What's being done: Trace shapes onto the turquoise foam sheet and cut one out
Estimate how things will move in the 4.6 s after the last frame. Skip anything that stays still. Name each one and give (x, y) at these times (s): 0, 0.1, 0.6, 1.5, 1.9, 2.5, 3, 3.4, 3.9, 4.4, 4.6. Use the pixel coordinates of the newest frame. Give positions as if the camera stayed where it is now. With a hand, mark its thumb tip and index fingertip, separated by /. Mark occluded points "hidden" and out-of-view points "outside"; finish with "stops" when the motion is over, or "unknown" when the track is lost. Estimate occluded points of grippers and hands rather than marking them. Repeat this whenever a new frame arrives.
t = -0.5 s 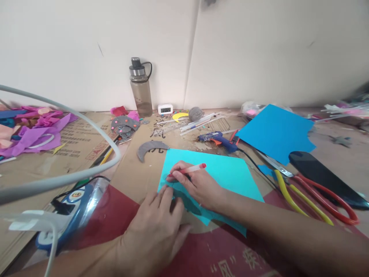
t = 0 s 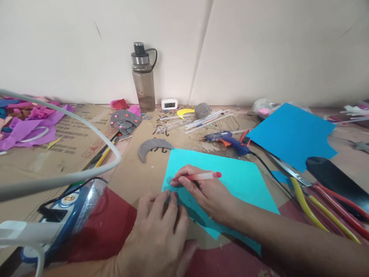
red and white pen: (199, 177) (200, 177) (199, 175) (193, 173) (191, 174) (189, 175) stops
right hand: (180, 176)/(175, 183) (180, 176)/(175, 183) (179, 174)/(175, 181) (174, 176)/(174, 185) (172, 177)/(174, 187) (170, 177)/(171, 186) (167, 179)/(169, 187) (167, 180)/(168, 188) stops

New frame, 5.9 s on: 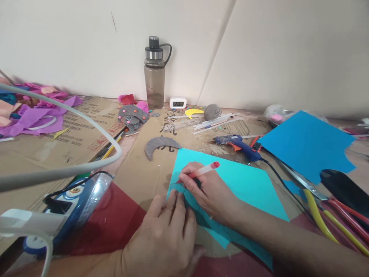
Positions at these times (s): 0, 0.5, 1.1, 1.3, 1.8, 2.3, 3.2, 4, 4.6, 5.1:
red and white pen: (201, 171) (201, 171) (203, 171) (201, 172) (199, 172) (199, 171) (201, 171) (209, 172) (210, 195) (207, 195)
left hand: (205, 246)/(193, 209) (205, 246)/(193, 208) (205, 246)/(193, 209) (205, 244)/(193, 208) (205, 244)/(194, 207) (205, 244)/(195, 209) (204, 243)/(194, 209) (204, 243)/(193, 210) (195, 225)/(194, 208) (179, 181)/(172, 180)
right hand: (180, 174)/(181, 183) (182, 173)/(184, 183) (182, 172)/(184, 183) (181, 174)/(183, 184) (180, 174)/(182, 184) (182, 173)/(184, 182) (184, 173)/(187, 184) (189, 173)/(188, 183) (193, 192)/(183, 192) (194, 193)/(183, 196)

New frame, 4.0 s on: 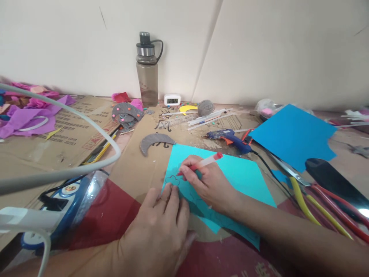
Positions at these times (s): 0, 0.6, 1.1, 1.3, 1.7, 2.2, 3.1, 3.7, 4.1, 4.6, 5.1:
red and white pen: (200, 165) (201, 186) (199, 187) (200, 188) (201, 191) (205, 196) (188, 184) (189, 186) (191, 184) (192, 185) (195, 186)
left hand: (196, 231)/(187, 202) (188, 214)/(187, 199) (172, 176)/(166, 174) (173, 178)/(167, 176) (173, 181)/(167, 173) (172, 181)/(166, 175) (169, 180)/(165, 177) (168, 178)/(167, 174) (169, 179)/(167, 174) (172, 182)/(166, 176) (171, 178)/(167, 172)
right hand: (182, 167)/(181, 176) (186, 184)/(177, 186) (186, 185)/(176, 189) (187, 186)/(176, 189) (185, 189)/(176, 187) (181, 193)/(174, 190) (170, 186)/(170, 192) (170, 189)/(171, 198) (171, 189)/(173, 196) (172, 189)/(174, 196) (175, 190)/(177, 197)

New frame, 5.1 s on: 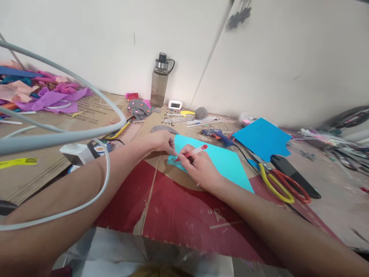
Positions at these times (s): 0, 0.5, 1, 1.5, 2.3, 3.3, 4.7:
red and white pen: (194, 152) (195, 151) (215, 141) (275, 135) (282, 140) (276, 139) (251, 154)
left hand: (174, 155)/(170, 152) (176, 155)/(171, 151) (176, 154)/(172, 151) (183, 143)/(181, 145) (197, 140)/(196, 140) (201, 140)/(199, 143) (197, 160)/(201, 159)
right hand: (179, 154)/(180, 161) (181, 154)/(181, 160) (198, 141)/(197, 149) (252, 127)/(246, 133) (269, 132)/(258, 135) (263, 133)/(253, 135) (240, 147)/(229, 144)

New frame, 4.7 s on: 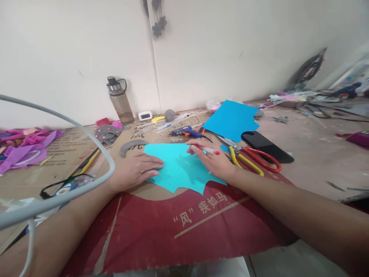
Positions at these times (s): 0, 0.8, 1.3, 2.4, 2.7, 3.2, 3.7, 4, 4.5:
red and white pen: (206, 149) (184, 159) (204, 138) (207, 134) (207, 134) (205, 136) (194, 153) (189, 153) (193, 140)
turquoise foam sheet: (180, 165) (167, 165) (170, 164) (173, 162) stops
left hand: (159, 173)/(165, 168) (149, 163)/(152, 159) (149, 166)/(148, 163) (211, 170)/(208, 169) (208, 164)/(207, 166) (206, 182)/(213, 182) (203, 185)/(205, 181) (197, 183)/(198, 178) (181, 176)/(186, 174)
right hand: (193, 146)/(187, 146) (176, 159)/(171, 162) (195, 135)/(189, 137) (199, 132)/(193, 133) (200, 131)/(194, 133) (198, 133)/(191, 135) (186, 153)/(183, 158) (181, 153)/(176, 158) (183, 139)/(176, 141)

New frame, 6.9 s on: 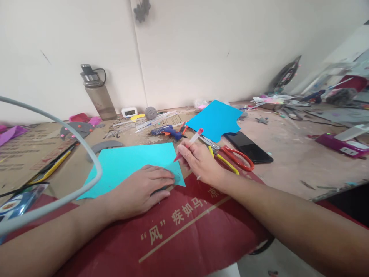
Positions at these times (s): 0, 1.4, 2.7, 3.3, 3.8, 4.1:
red and white pen: (189, 145) (189, 153) stops
right hand: (178, 146)/(179, 158) (179, 157)/(186, 167) (179, 157)/(188, 168) (179, 157)/(187, 169) (179, 159)/(188, 169) (179, 161)/(189, 170)

